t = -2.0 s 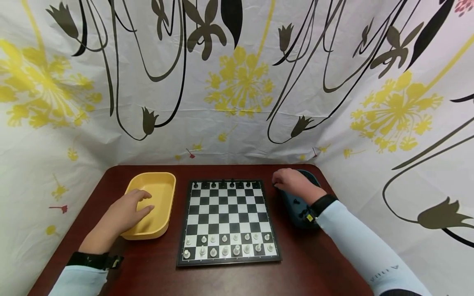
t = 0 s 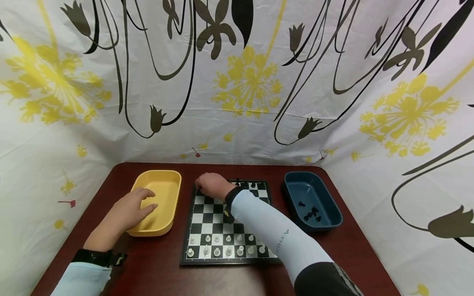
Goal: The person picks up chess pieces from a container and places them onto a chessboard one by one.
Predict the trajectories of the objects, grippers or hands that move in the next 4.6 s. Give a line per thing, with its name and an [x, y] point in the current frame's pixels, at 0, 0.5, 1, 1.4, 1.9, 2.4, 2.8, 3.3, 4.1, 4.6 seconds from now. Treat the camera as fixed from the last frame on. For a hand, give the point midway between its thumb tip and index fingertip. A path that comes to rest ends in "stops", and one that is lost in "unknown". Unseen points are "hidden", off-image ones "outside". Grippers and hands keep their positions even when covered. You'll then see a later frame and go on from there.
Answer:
black chess pawn: hidden hidden hidden hidden hidden hidden hidden hidden [311, 205] [293, 191]
right hand: [202, 191] [202, 191] [234, 184] [279, 186] [306, 194] [312, 201] [310, 213] [310, 217] [313, 206] [294, 193]

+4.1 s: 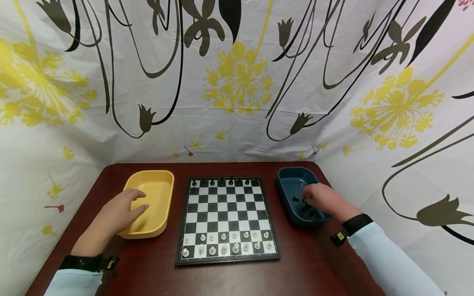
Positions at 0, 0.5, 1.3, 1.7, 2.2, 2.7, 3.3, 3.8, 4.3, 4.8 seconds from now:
black chess pawn: [304, 200] [286, 187] [228, 180] [210, 181] [201, 185] [202, 190] stops
right hand: [306, 202] [287, 189] [231, 181] [213, 183] [204, 185] [204, 191] [208, 187] [258, 179] [301, 189] [307, 193]

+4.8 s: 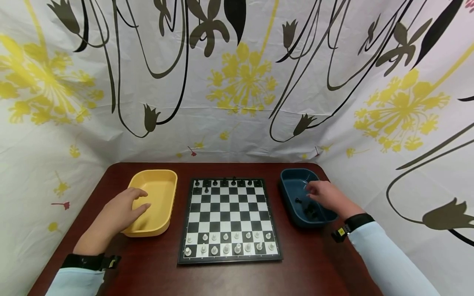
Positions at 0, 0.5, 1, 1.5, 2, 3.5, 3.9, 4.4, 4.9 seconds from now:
black chess pawn: [298, 201] [298, 201] [299, 200] [299, 199] [302, 194] [226, 181] [216, 184] [213, 189] [214, 191]
right hand: [310, 194] [304, 201] [303, 203] [303, 200] [306, 194] [229, 181] [218, 182] [216, 189] [218, 191]

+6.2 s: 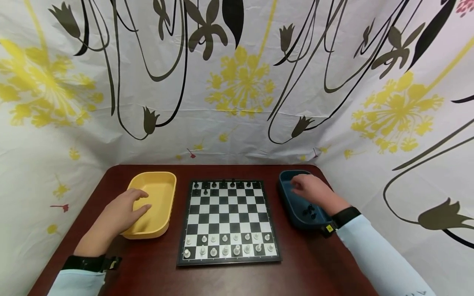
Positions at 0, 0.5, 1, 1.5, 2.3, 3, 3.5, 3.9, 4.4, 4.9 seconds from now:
black chess pawn: hidden hidden hidden [311, 211] [310, 206] [269, 186] [237, 181] [221, 182] [220, 188] [222, 192]
right hand: [294, 190] [309, 196] [314, 207] [316, 216] [315, 209] [273, 187] [241, 181] [227, 184] [225, 190] [225, 193]

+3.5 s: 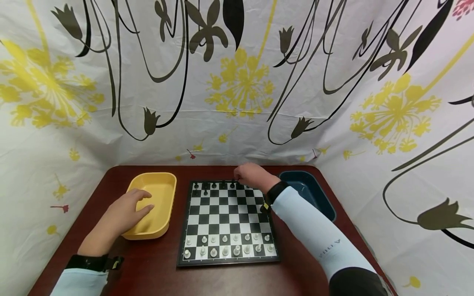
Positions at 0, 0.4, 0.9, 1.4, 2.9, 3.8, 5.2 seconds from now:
black chess pawn: [237, 182] [221, 183] [220, 188] [222, 192] stops
black chess pawn: hidden hidden hidden hidden hidden [305, 209] [296, 188]
right hand: [241, 182] [227, 185] [225, 190] [225, 194] [309, 199] [309, 213] [299, 189]

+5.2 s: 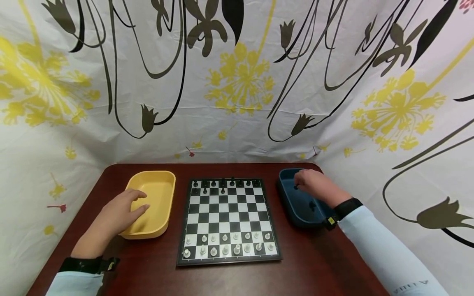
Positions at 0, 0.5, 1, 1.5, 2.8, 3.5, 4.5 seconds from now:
black chess pawn: [296, 187] [255, 180] [234, 180] [232, 185] [231, 190] stops
right hand: [299, 188] [258, 182] [237, 180] [234, 185] [261, 184] [308, 194] [311, 207]

